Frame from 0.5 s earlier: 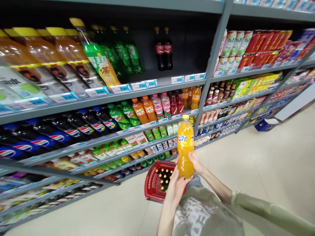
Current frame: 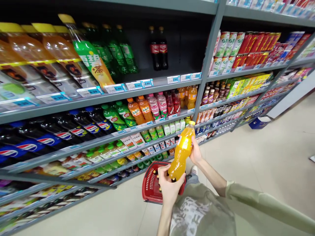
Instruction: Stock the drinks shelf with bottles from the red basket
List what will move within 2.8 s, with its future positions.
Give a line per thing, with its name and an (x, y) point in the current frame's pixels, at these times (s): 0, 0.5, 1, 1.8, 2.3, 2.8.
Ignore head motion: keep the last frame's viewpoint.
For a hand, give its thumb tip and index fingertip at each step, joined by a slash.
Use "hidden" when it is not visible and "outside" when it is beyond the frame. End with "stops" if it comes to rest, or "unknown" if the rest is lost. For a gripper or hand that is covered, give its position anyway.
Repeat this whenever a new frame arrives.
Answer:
orange Fanta bottle: (182, 152) (190, 163) (204, 169) (202, 162) (197, 160) (196, 162)
left hand: (183, 172)/(170, 168) (184, 181)/(192, 179) (206, 194)/(212, 192) (197, 179)/(190, 171) (185, 171)/(188, 172) (182, 172)/(189, 175)
right hand: (191, 136)/(182, 135) (196, 138)/(192, 137) unknown

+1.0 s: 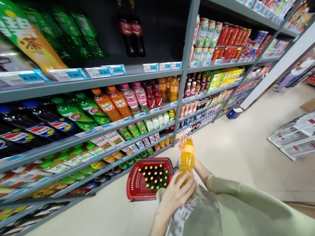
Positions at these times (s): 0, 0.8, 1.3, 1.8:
orange Fanta bottle: (187, 161) (185, 155) (180, 153) (180, 155)
left hand: (189, 185)/(195, 181) (181, 172)/(173, 166) (168, 166)/(172, 167) (165, 167)/(173, 169)

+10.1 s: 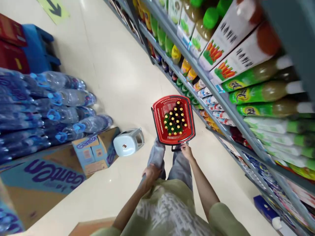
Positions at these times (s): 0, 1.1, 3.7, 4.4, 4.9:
left hand: (160, 171)/(153, 165) (163, 156)/(159, 148) unknown
right hand: (181, 147)/(180, 144) (180, 135)/(180, 133) unknown

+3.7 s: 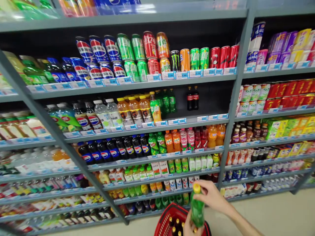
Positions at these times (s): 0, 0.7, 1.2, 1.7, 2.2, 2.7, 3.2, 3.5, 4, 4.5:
green Sprite bottle: (197, 208) (196, 188) (200, 200) (209, 210) (206, 204) (198, 191) (198, 195) (207, 198) (210, 199) (202, 199)
right hand: (193, 198)/(191, 190) (185, 164)/(188, 159) (186, 167)/(190, 165) (193, 163)/(198, 169) (193, 159)/(198, 165) (193, 154)/(198, 157) (194, 154)/(199, 155) (195, 157)/(199, 157) (197, 160)/(201, 160) (189, 157)/(194, 159)

